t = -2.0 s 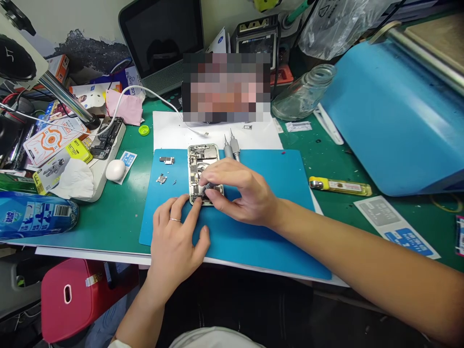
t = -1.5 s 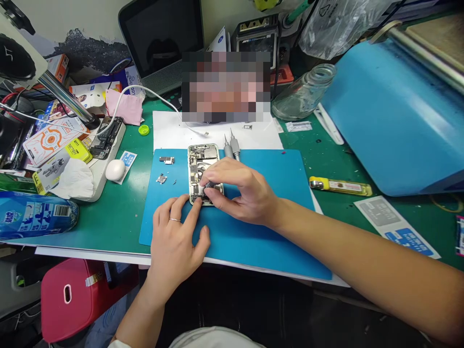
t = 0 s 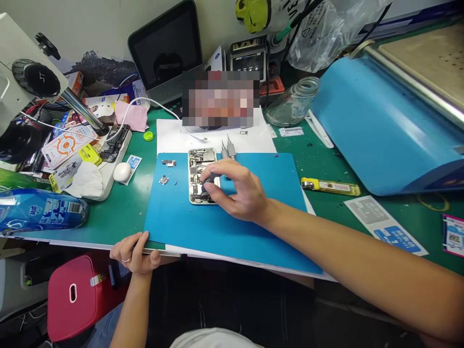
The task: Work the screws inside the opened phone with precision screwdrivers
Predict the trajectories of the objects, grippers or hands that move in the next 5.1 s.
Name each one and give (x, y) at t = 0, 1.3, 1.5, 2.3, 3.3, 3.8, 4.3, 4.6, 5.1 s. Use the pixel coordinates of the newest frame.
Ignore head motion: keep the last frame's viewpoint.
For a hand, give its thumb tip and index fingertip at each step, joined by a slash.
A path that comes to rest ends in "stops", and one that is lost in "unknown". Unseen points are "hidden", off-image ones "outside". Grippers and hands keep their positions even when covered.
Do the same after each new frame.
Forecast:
dark gray precision screwdriver: (208, 181) (207, 184) (201, 194) (205, 193) stops
left hand: (155, 250)/(146, 234) (147, 256)/(146, 231) (147, 257)/(147, 231) (176, 223)/(178, 219) (195, 216)/(196, 214) stops
right hand: (205, 186)/(205, 173) (205, 190)/(209, 172) (198, 203)/(197, 188) (203, 197)/(205, 184) (203, 197)/(207, 178) stops

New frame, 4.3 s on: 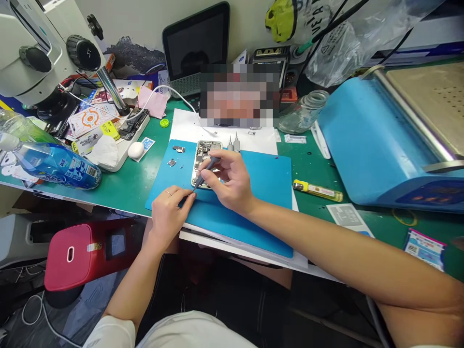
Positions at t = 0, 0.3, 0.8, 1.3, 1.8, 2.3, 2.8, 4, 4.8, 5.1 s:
dark gray precision screwdriver: (207, 170) (206, 170) (208, 169) (208, 171) (207, 173) (208, 172) (207, 172) (201, 175) (212, 159) (211, 158)
left hand: (193, 193)/(193, 195) (193, 194)/(193, 195) (193, 194)/(194, 192) (194, 194)/(194, 194) (195, 193)/(195, 196) (195, 194)/(194, 197) (195, 194)/(194, 195) (192, 193)/(193, 195) (195, 194)/(194, 193) (204, 199)/(198, 183)
right hand: (202, 174)/(207, 156) (202, 174)/(208, 156) (203, 173)/(209, 156) (203, 174)/(210, 158) (204, 175)/(210, 160) (204, 176)/(210, 160) (204, 176)/(211, 159) (195, 185)/(201, 161) (206, 167)/(216, 144) (206, 167)/(212, 146)

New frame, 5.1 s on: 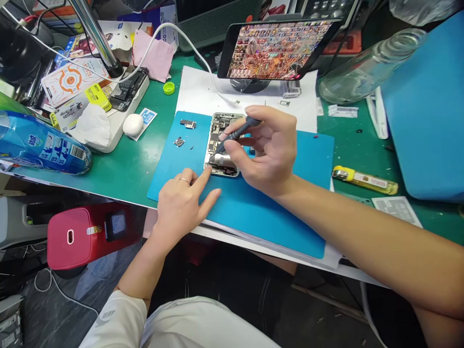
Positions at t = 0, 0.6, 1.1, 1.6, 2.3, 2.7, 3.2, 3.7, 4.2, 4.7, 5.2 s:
dark gray precision screwdriver: (236, 134) (230, 138) (226, 141) (224, 142) (219, 145) (219, 145) (218, 146) stops
right hand: (226, 147)/(241, 116) (222, 150)/(238, 119) (219, 153)/(230, 124) (219, 153)/(229, 127) (215, 160)/(220, 131) (215, 160)/(219, 129) (216, 159)/(217, 131) (220, 158)/(220, 134) (218, 153)/(216, 131) (220, 151)/(218, 130) (221, 152)/(217, 133)

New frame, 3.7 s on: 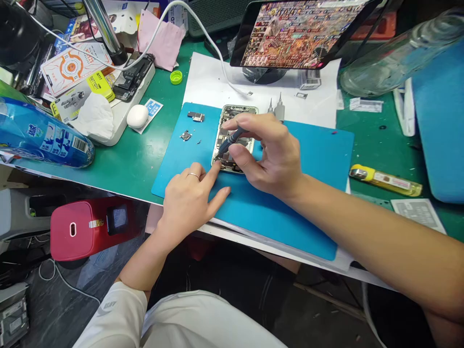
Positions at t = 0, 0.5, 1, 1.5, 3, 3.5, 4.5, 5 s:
dark gray precision screwdriver: (230, 140) (229, 137) (232, 134) (229, 137) (229, 140) (232, 137) (306, 118) (298, 119)
right hand: (231, 152)/(235, 124) (229, 146)/(232, 120) (232, 144)/(235, 119) (233, 145)/(233, 123) (227, 148)/(230, 123) (227, 147)/(236, 118) (309, 125)/(284, 132) (301, 123)/(276, 121)

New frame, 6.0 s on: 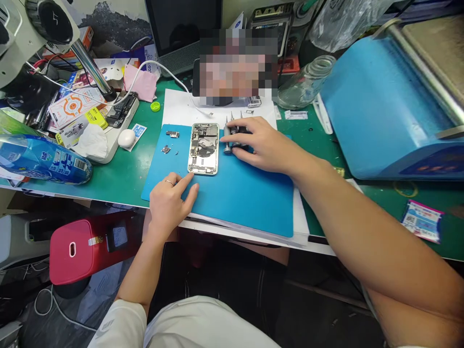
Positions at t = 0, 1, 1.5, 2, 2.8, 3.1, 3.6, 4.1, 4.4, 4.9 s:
silver precision screwdriver: (233, 130) (233, 129) (231, 128) (243, 134) (217, 176) (208, 174) (198, 170) (215, 153) (213, 157) (223, 147)
left hand: (195, 183)/(192, 175) (193, 184)/(191, 179) (192, 184)/(190, 179) (193, 183)/(191, 179) (204, 189)/(205, 190) (199, 189)/(197, 192) (171, 179)/(174, 178) (199, 175)/(193, 162) (199, 168)/(199, 165) (199, 175)/(198, 170)
right hand: (232, 151)/(217, 144) (231, 148)/(226, 142) (236, 145)/(231, 146) (237, 135)/(233, 138) (235, 165)/(218, 163) (205, 183)/(199, 160) (197, 176)/(195, 172) (213, 159)/(224, 130) (210, 166)/(220, 141) (216, 154)/(227, 122)

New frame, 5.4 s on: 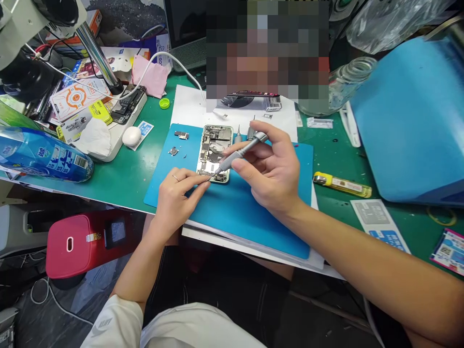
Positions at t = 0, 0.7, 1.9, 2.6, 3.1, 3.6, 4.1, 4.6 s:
silver precision screwdriver: (238, 155) (238, 156) (237, 156) (228, 152) (217, 153) (214, 156) (215, 157) (207, 160)
left hand: (208, 182)/(210, 179) (209, 182)/(210, 182) (209, 182)/(210, 179) (197, 193)/(198, 173) (193, 188)/(201, 172) (187, 189)/(201, 173) stops
right hand: (233, 164)/(246, 128) (230, 169)/(248, 130) (229, 169)/(247, 131) (217, 169)/(242, 132) (213, 167)/(224, 136) (212, 169)/(217, 141) (208, 172)/(218, 145) (207, 171)/(208, 148)

